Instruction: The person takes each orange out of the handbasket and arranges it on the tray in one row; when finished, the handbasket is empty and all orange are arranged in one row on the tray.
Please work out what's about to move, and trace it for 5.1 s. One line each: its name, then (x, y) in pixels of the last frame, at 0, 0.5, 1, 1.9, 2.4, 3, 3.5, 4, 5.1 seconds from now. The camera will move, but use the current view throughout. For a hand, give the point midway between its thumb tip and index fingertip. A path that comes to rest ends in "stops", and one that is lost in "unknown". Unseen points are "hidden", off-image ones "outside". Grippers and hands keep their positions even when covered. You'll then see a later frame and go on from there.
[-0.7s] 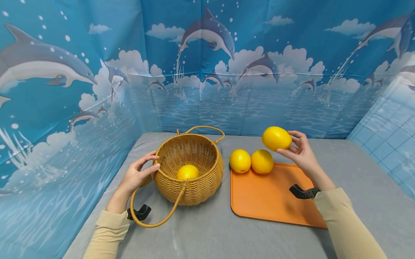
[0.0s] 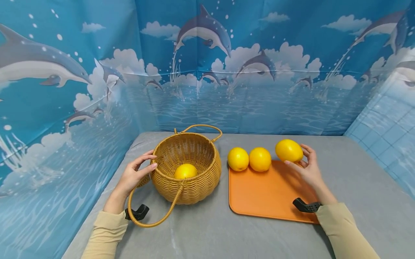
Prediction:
yellow orange: (289, 151) (286, 157) (285, 160) (283, 163) stops
right hand: (301, 152) (298, 157) (295, 160) (294, 162) (294, 162) (297, 159) (290, 139) (256, 123) (184, 137)

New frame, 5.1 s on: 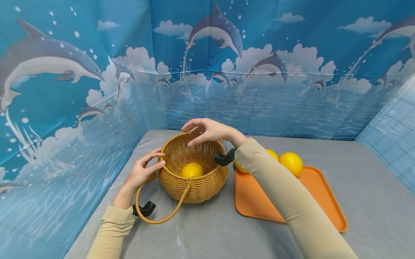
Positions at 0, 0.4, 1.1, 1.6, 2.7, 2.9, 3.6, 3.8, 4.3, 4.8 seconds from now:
right hand: (193, 136) (186, 145) (186, 157) (191, 165) (191, 163) (191, 165) (188, 167) (188, 167) (188, 165) (188, 163)

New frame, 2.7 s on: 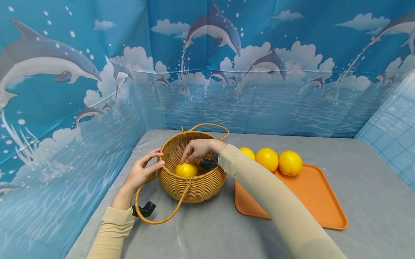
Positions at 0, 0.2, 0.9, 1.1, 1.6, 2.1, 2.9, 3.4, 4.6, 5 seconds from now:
yellow orange: (187, 171) (187, 171) (185, 171) (185, 170) (185, 169) (188, 168) (188, 166) (189, 167) (183, 159) (182, 145)
right hand: (190, 163) (190, 164) (187, 167) (187, 167) (187, 165) (188, 163) (188, 163) (189, 163) (185, 156) (187, 142)

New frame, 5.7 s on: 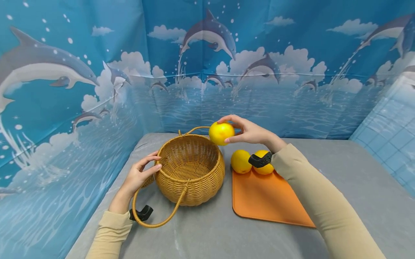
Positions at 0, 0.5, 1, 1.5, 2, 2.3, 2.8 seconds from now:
yellow orange: (222, 133) (262, 137) (297, 148) (313, 161) (311, 169) stops
right hand: (228, 132) (270, 137) (304, 148) (320, 161) (316, 171) (316, 172) (318, 168)

